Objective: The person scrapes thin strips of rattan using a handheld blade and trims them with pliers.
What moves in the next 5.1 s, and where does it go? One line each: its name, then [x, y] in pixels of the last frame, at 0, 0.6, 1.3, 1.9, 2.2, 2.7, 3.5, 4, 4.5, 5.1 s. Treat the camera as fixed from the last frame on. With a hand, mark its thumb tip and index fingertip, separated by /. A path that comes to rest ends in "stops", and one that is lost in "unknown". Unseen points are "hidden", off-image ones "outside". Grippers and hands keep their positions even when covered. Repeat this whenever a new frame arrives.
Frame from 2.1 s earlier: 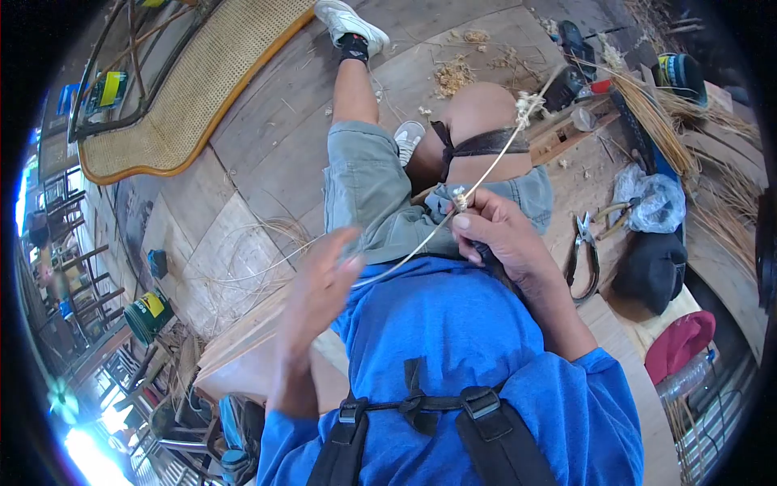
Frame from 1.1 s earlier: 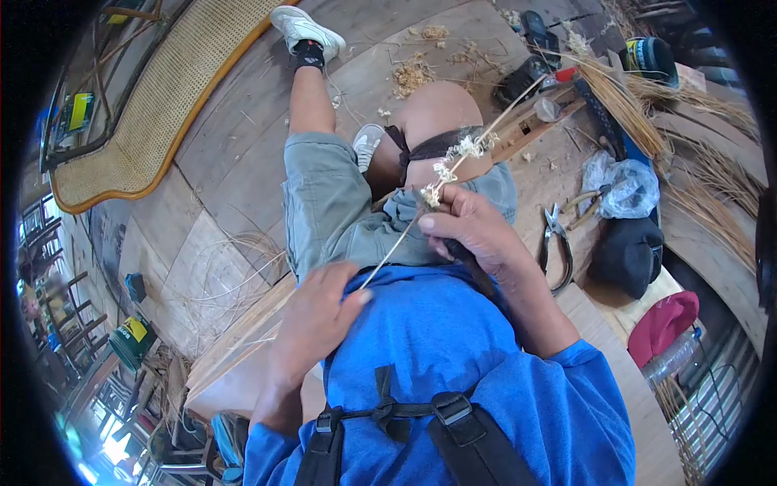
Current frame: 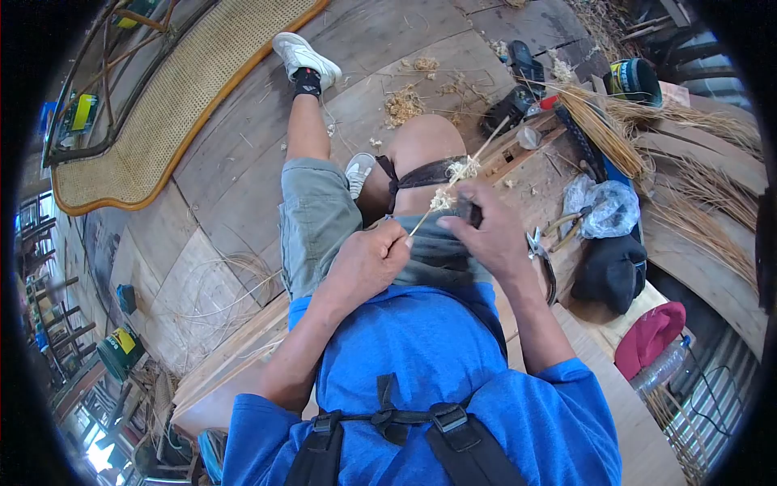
dark-handled scraping knife: [475, 215] [542, 184] [458, 185] [486, 214] [471, 227] [508, 206] [457, 179] [459, 260] [487, 254] [459, 231]
long thin rattan strip: [415, 231] [418, 202] [407, 221] [357, 263] [397, 247] [420, 231] [396, 223] [383, 205] [375, 242] [372, 250]
left hand: [407, 240]/[398, 245] [405, 219]/[396, 227] [388, 246]/[376, 266] [341, 295]/[345, 296] [365, 282]/[363, 284] [384, 259]/[383, 256] [375, 246]/[377, 252] [373, 218]/[381, 223] [363, 256]/[369, 261] [327, 294]/[331, 298]
right hand: [450, 218]/[458, 192] [523, 146]/[529, 141] [446, 182]/[461, 176] [462, 205]/[464, 221] [457, 194]/[454, 213] [504, 162]/[496, 179] [443, 174]/[436, 171] [435, 214]/[418, 201] [450, 208]/[446, 214] [440, 192]/[439, 202]

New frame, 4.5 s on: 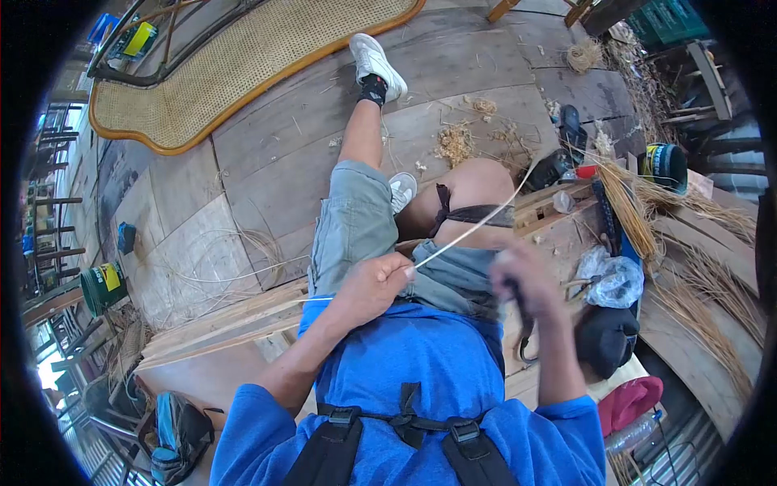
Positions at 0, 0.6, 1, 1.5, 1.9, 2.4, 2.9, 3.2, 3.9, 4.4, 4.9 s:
dark-handled scraping knife: [518, 298] [502, 272] [532, 264] [402, 277] [634, 218] [560, 194] [573, 239] [565, 251] [546, 276] [534, 293] [571, 188]
long thin rattan strip: [422, 262] [422, 269] [406, 265] [368, 226] [315, 170] [237, 142] [198, 229] [117, 281] hidden hidden hidden
left hand: [410, 272]/[411, 278] [367, 299]/[366, 303] [294, 306]/[294, 314] [351, 235]/[360, 228] [202, 204]/[202, 200] [128, 217]/[135, 219] [72, 312]/[74, 309] [86, 317]/[88, 319] [259, 293]/[260, 294] [306, 203]/[307, 202] [531, 255]/[610, 213]
right hand: [499, 250]/[491, 254] [496, 234]/[490, 242] [527, 225]/[520, 230] [403, 248]/[379, 222] [665, 184]/[646, 165] [562, 157]/[547, 158] [569, 199]/[563, 207] [546, 214]/[537, 217] [555, 267]/[551, 260] [536, 248]/[535, 257] [584, 164]/[580, 171]

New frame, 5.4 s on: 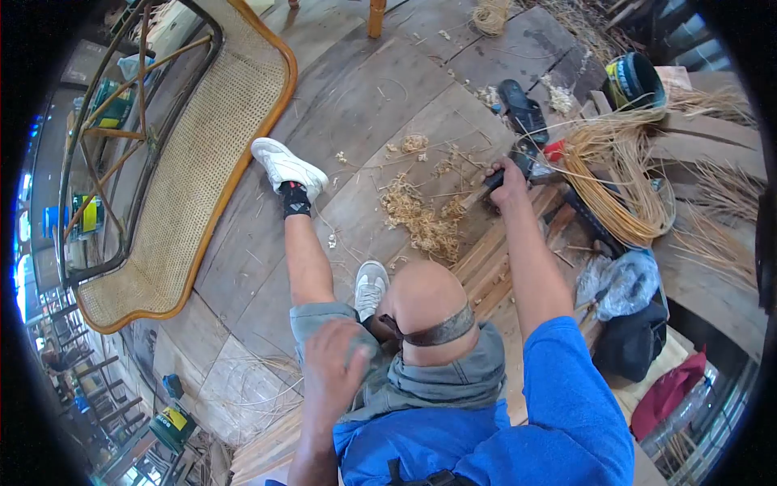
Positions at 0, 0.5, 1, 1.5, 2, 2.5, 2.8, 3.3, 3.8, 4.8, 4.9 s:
dark-handled scraping knife: [495, 180] [485, 187] [519, 320] [520, 329] [456, 378] [525, 317] [556, 288] [547, 301] [530, 337] [512, 349] [506, 356]
long thin rattan strip: [534, 136] [528, 137] [574, 240] [475, 319] [494, 304] [461, 323] [472, 323] [465, 306] [492, 308] [469, 335] [466, 331]
long thin rattan strip: hidden hidden hidden hidden hidden hidden hidden [586, 224] [528, 295] [468, 299] [471, 294]
left hand: [364, 353]/[355, 333] [320, 320]/[312, 308] [510, 305]/[508, 288] [380, 406]/[384, 411] [400, 411]/[387, 382] [362, 415]/[365, 410] [348, 433]/[349, 426] [337, 399]/[326, 381] [460, 368]/[464, 361] [444, 389]/[447, 377] [437, 386]/[435, 371]
right hand: [501, 155]/[500, 161] [495, 156]/[487, 157] [536, 285]/[517, 287] [545, 308]/[530, 305] [451, 372]/[441, 367] [550, 292]/[541, 290] [574, 263]/[573, 259] [567, 279]/[561, 275] [550, 312]/[533, 312] [511, 358]/[518, 349] [511, 364]/[521, 351]

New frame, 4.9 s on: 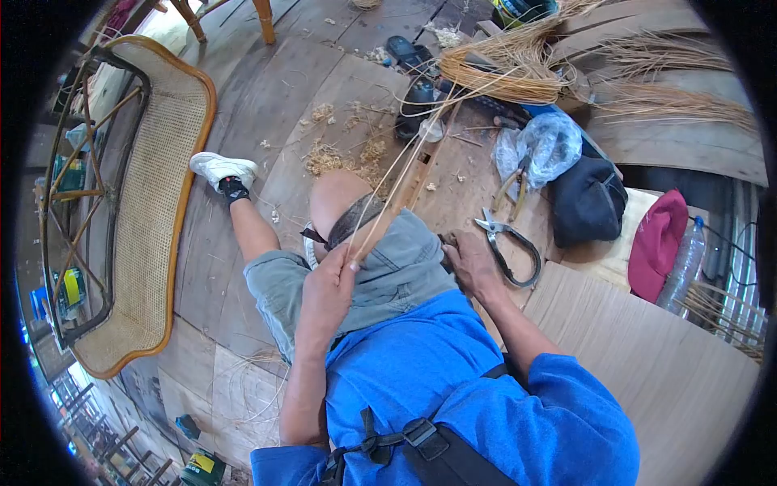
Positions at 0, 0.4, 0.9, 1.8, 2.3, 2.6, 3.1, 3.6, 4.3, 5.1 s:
black-handled metal snips: [506, 244] [488, 233] [326, 326] [460, 176] [248, 199] [394, 180] [475, 218] [466, 231] [402, 271] [504, 226]
long thin rattan strip: [382, 219] [377, 218] [398, 225] [358, 133] [358, 133] [358, 133] [394, 120] [391, 191] [389, 260] [386, 289]
long thin rattan strip: [379, 188] [383, 201] [391, 197] [364, 129] [364, 129] [364, 129] [409, 102] [266, 210] stops
left hand: [355, 260]/[352, 250] [348, 264]/[360, 279] [366, 273]/[373, 283] [271, 318]/[283, 318] [254, 275]/[261, 274] [254, 113]/[242, 97] [376, 140]/[375, 137] [353, 243]/[351, 242] [341, 224]/[361, 231] [336, 301]/[341, 307]
right hand: [451, 248]/[458, 234] [498, 252]/[509, 226] [402, 293]/[409, 282] [485, 132]/[483, 128] [292, 250]/[302, 226] [402, 223]/[409, 211] [470, 245]/[480, 246] [446, 240]/[451, 247] [412, 275]/[420, 264] [500, 240]/[511, 229]

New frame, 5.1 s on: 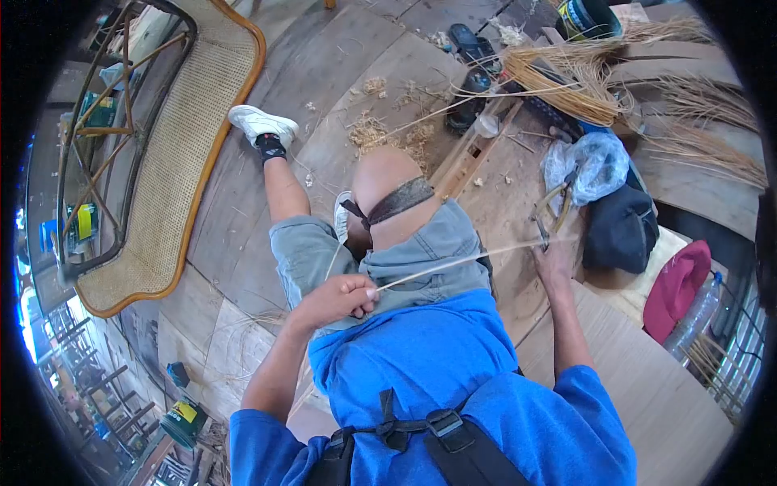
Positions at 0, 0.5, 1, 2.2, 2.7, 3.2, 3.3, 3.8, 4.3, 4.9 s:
dark-handled scraping knife: [486, 261] [492, 256] [503, 253] [410, 206] [410, 197] [402, 278] [418, 272] [417, 310] [412, 312] [421, 283]
black-handled metal snips: [544, 237] [536, 263] stops
long thin rattan strip: [419, 276] [297, 290] [289, 122] [390, 191] [355, 305] [355, 288] [360, 280] [354, 280] [353, 298] [344, 331]
left hand: [366, 279]/[370, 286] [282, 240]/[274, 241] [277, 147]/[266, 144] [383, 226]/[377, 243] [323, 401]/[320, 417] [348, 332]/[348, 349] [350, 321]/[355, 337] [349, 316]/[349, 332] [346, 339]/[343, 353] [320, 406]/[319, 412]
right hand: [534, 248]/[545, 240] [479, 256]/[486, 243] [502, 234]/[497, 230] [402, 220]/[420, 204] [401, 210]/[422, 200] [373, 293]/[372, 277] [383, 283]/[382, 280] [363, 306]/[368, 302] [357, 299]/[359, 299] [371, 271]/[371, 271]

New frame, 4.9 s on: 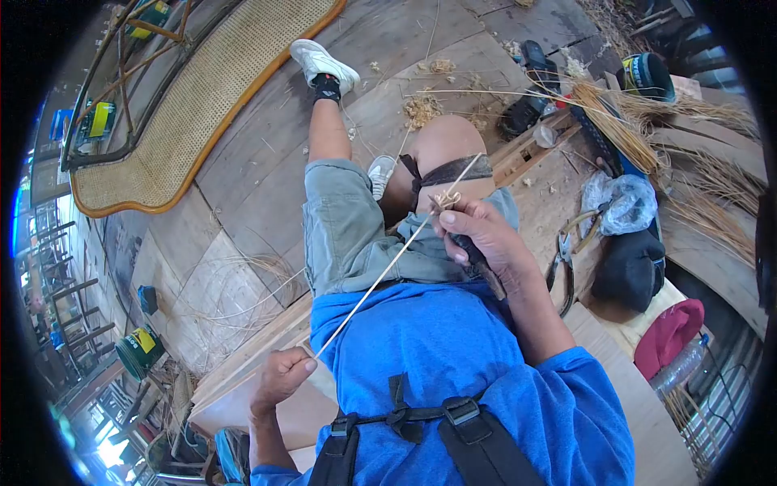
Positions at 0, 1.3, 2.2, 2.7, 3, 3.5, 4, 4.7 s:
dark-handled scraping knife: [471, 252] [446, 289] [508, 273] [483, 221] [497, 207] [548, 199] [489, 176] [481, 167]
long thin rattan strip: [379, 281] [403, 245] [407, 334] [478, 180] [439, 203] [449, 199] [468, 168] [347, 318]
left hand: [318, 362]/[312, 370] [386, 273]/[387, 275] [386, 303]/[383, 298] [425, 246]/[422, 220] [388, 249]/[389, 258] [437, 216]/[438, 226] [461, 178]/[451, 203] [313, 379]/[303, 394]
right hand: [442, 218]/[436, 221] [408, 258]/[408, 258] [468, 197]/[460, 218] [474, 170]/[467, 179] [500, 153]/[487, 162] [540, 171]/[540, 165] [490, 174]/[500, 172] [477, 172]/[491, 170]

